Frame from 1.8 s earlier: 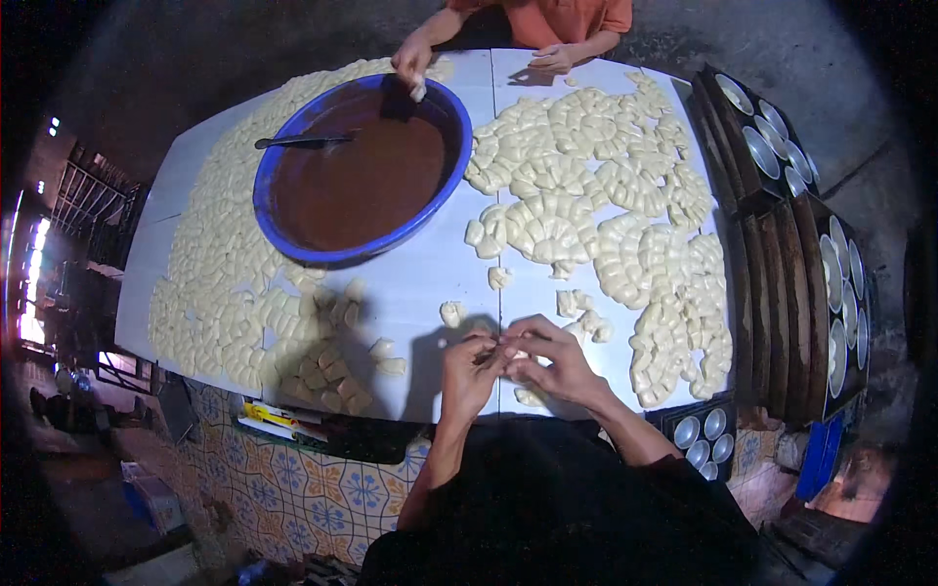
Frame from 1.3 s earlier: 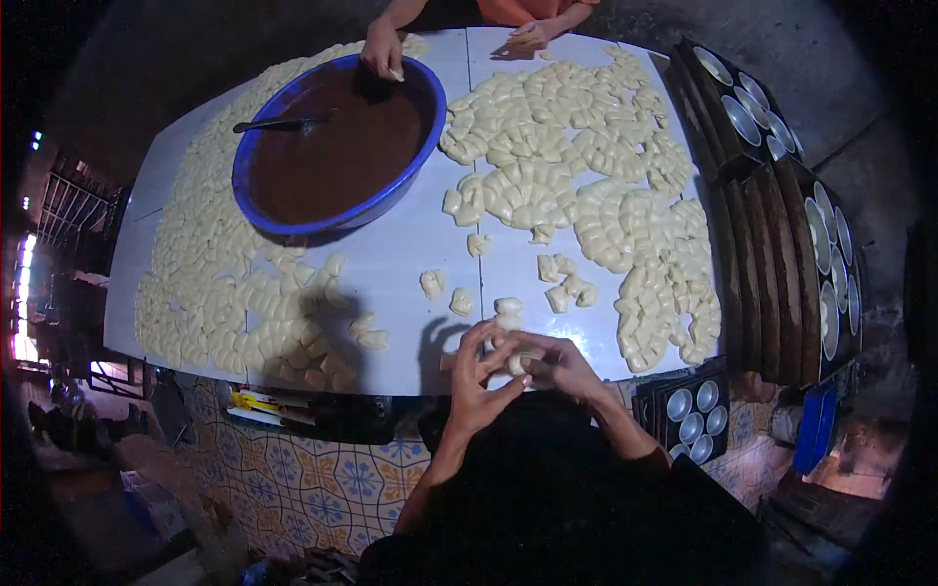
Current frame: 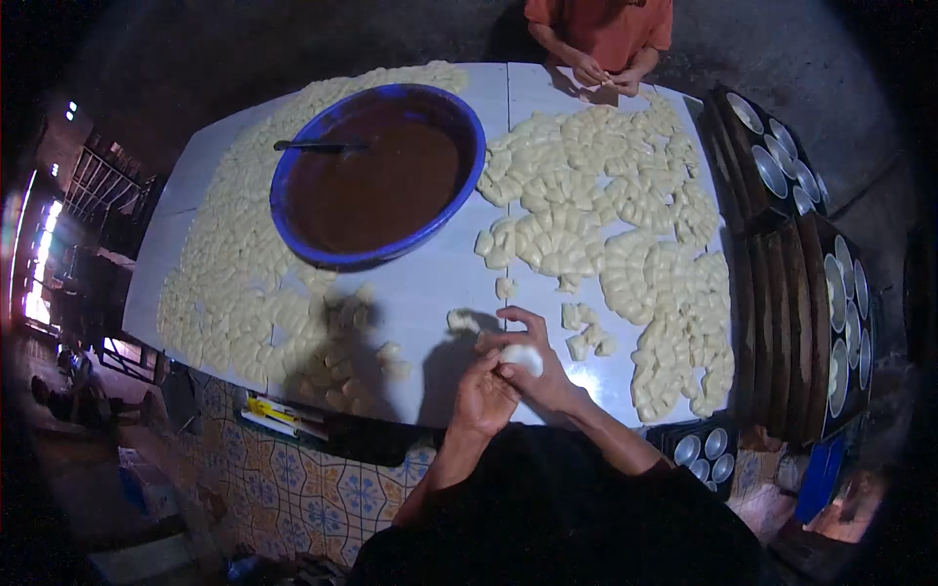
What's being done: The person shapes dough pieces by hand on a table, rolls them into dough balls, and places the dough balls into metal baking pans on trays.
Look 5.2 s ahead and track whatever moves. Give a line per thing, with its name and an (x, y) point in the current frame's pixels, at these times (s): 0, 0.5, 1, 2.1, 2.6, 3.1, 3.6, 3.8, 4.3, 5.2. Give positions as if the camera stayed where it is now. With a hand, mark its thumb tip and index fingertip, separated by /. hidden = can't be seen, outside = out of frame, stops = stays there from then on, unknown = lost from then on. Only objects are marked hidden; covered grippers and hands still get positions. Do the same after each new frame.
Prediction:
dough piece: (519, 359) (412, 233) (501, 295) (556, 380) (548, 385) hidden hidden hidden hidden hidden
dough piece: hidden (473, 389) hidden (481, 402) (458, 394) (501, 393) (502, 384) (502, 385) (410, 232) (524, 343)
left hand: (476, 346)/(511, 328) (423, 177)/(415, 218) (494, 312)/(490, 290) (501, 396)/(495, 376) (457, 389)/(460, 377) (492, 387)/(491, 365) (498, 383)/(495, 373) (475, 375)/(491, 359) (420, 178)/(409, 210) (520, 347)/(516, 338)
right hand: (507, 371)/(499, 328) (515, 336)/(523, 277) (516, 315)/(513, 305) (553, 391)/(555, 368) (551, 392)/(557, 378) (536, 396)/(537, 371) (502, 370)/(495, 354) (480, 395)/(470, 347) (529, 331)/(514, 280) (529, 330)/(528, 324)

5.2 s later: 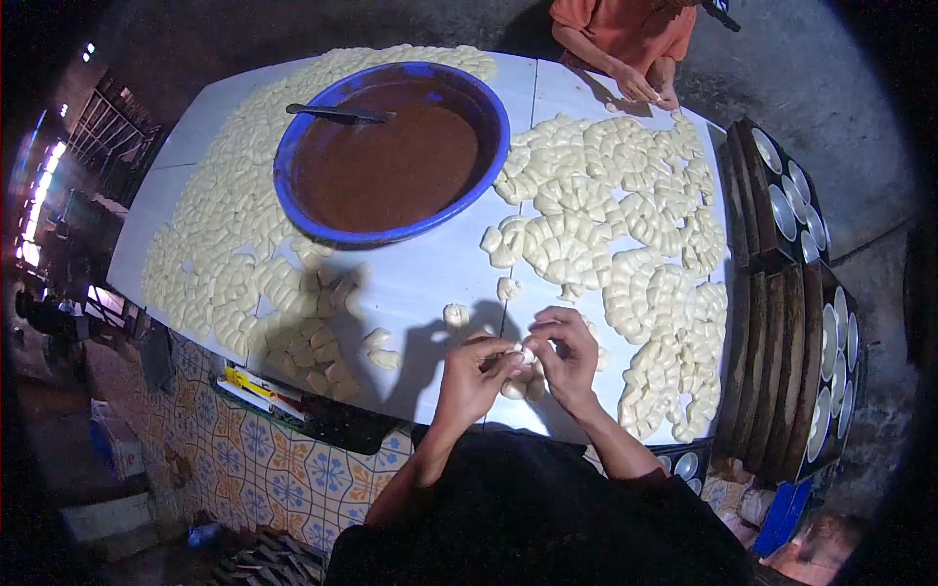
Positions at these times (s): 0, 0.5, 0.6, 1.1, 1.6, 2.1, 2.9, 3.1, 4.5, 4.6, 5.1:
dough piece: (525, 353) (506, 386) (504, 408) hidden hidden hidden hidden hidden hidden hidden hidden
dough piece: (480, 344) (480, 344) (480, 344) (480, 344) (480, 344) (575, 367) (690, 390) (695, 386) (423, 215) (439, 204) (530, 335)
cluster of dough balls: (523, 384) (515, 381) (514, 381) (507, 379) (544, 370) (851, 422) (855, 406) (855, 406) hidden hidden hidden
left hand: (517, 355)/(513, 345) (501, 381)/(481, 352) (494, 391)/(475, 356) (481, 372)/(478, 359) (477, 339)/(478, 329) (497, 322)/(484, 300) (689, 354)/(700, 346) (690, 382)/(701, 350) (437, 158)/(434, 204) (439, 159)/(442, 204) (530, 349)/(528, 321)
right hand: (529, 339)/(529, 333) (510, 380)/(502, 345) (504, 408)/(482, 378) (526, 386)/(502, 353) (559, 352)/(537, 336) (862, 419)/(863, 404) (807, 450)/(816, 433) (705, 389)/(709, 376) (540, 328)/(536, 286) (546, 314)/(539, 283) (542, 354)/(539, 330)

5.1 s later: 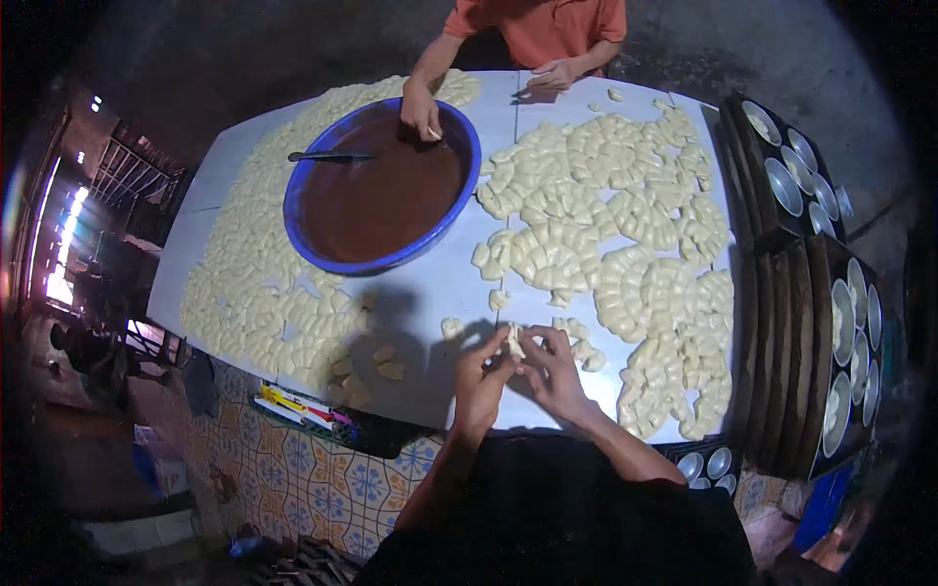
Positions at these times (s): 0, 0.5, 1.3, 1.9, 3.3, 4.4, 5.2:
dough piece: (514, 341) (534, 385) (512, 376) stops
dough piece: (498, 300) (498, 300) (498, 300) (516, 353) (508, 346) (506, 364) (506, 364)
dough piece: (451, 328) (451, 328) (451, 328) (451, 328) (451, 328) (451, 328) (506, 363)
left hand: (514, 354)/(512, 329) (532, 373)/(534, 374) (469, 380)/(465, 367) (512, 354)/(511, 344) (509, 357)/(504, 334) (434, 383)/(433, 375) (476, 354)/(495, 342)
right hand: (527, 358)/(521, 336) (540, 376)/(536, 372) (501, 316)/(493, 300) (521, 333)/(508, 314) (523, 359)/(516, 345) (487, 337)/(478, 317) (488, 369)/(476, 340)

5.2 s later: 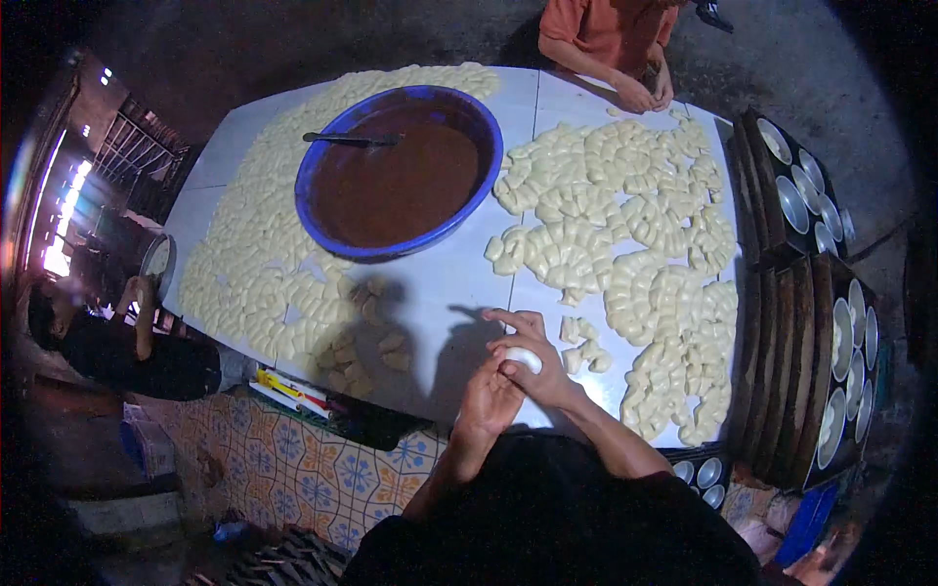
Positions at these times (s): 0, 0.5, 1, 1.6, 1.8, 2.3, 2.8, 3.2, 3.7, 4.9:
dough piece: (522, 360) (434, 231) (504, 312) (530, 376) (531, 387) (515, 344) stops
dough piece: (396, 360) (396, 360) (396, 360) (396, 360) (396, 360) (438, 361) (497, 361) (531, 362) (438, 225) (544, 392)
left hand: (490, 349)/(509, 338) (441, 178)/(436, 205) (477, 298)/(499, 294) (526, 358)/(528, 359) (525, 379)/(515, 359) (419, 360)/(385, 353) (489, 364)/(481, 342) (502, 355)/(519, 341) (443, 184)/(437, 214) (536, 383)/(529, 347)
right hand: (504, 365)/(492, 336) (528, 334)/(548, 282) (524, 320)/(520, 310) (530, 363)/(525, 351) (529, 377)/(518, 355) (526, 351)/(510, 335) (502, 364)/(494, 347) (510, 372)/(500, 340) (546, 328)/(540, 290) (536, 377)/(521, 358)

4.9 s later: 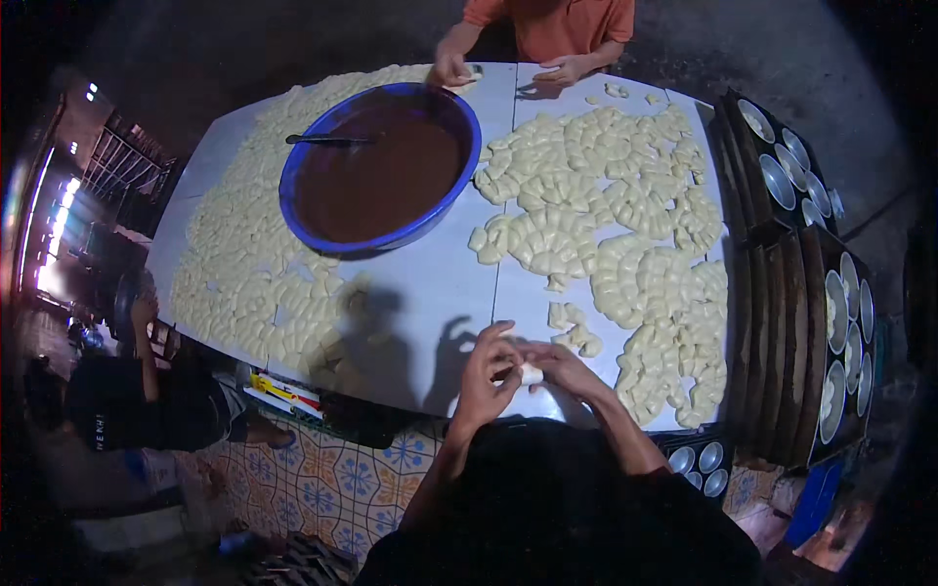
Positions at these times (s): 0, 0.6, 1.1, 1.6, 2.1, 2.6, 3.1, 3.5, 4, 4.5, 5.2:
dough piece: hidden (371, 344) (512, 339) (442, 196) (453, 254) (513, 331) (524, 373) (527, 349) hidden hidden hidden
dough piece: hidden hidden hidden hidden hidden hidden (562, 345) (557, 343) (528, 352) (512, 345) (413, 214)
left hand: (524, 366)/(513, 330) (377, 343)/(370, 332) (515, 342)/(511, 336) (424, 173)/(434, 186) (415, 215)/(458, 235) (505, 341)/(505, 327) (529, 378)/(516, 343) (478, 369)/(463, 347) (505, 366)/(501, 336) (475, 332)/(500, 319) (406, 168)/(397, 168)
right hand: (523, 360)/(508, 344) (515, 335)/(508, 312) (538, 311)/(515, 298) (530, 329)/(534, 265) (516, 301)/(513, 277) (521, 336)/(516, 316) (536, 365)/(531, 349) (553, 359)/(555, 334) (530, 360)/(522, 337) (492, 353)/(484, 317) (525, 308)/(518, 276)

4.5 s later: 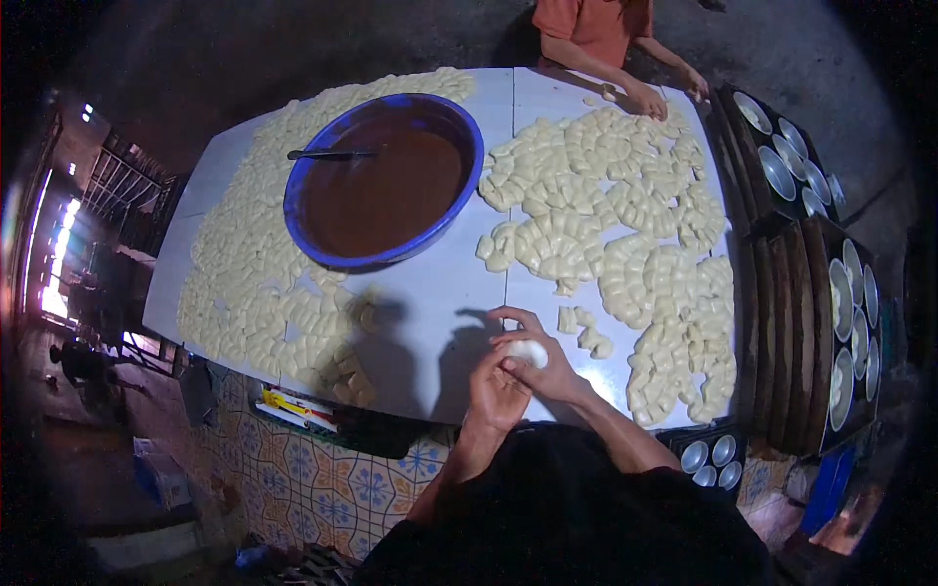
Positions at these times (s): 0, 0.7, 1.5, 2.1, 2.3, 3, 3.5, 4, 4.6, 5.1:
dough piece: (526, 353) (422, 226) (521, 340) (524, 365) (525, 373) hidden hidden hidden hidden hidden
cluster of dough balls: hidden hidden hidden hidden hidden (510, 359) (562, 353) (886, 311) (863, 295) hidden
left hand: (489, 342)/(513, 327) (413, 180)/(403, 179) (515, 346)/(498, 314) (525, 359)/(528, 356) (525, 369)/(515, 354) (485, 366)/(473, 352) (454, 340)/(457, 328) (667, 364)/(666, 367) (724, 274)/(726, 270) (729, 175)/(725, 154)
right hand: (507, 363)/(498, 327) (537, 315)/(528, 283) (538, 354)/(531, 348) (526, 366)/(520, 352) (522, 351)/(517, 325) (528, 369)/(490, 342) (573, 351)/(554, 335) (889, 307)/(889, 296) (877, 265)/(880, 256) (830, 222)/(832, 219)

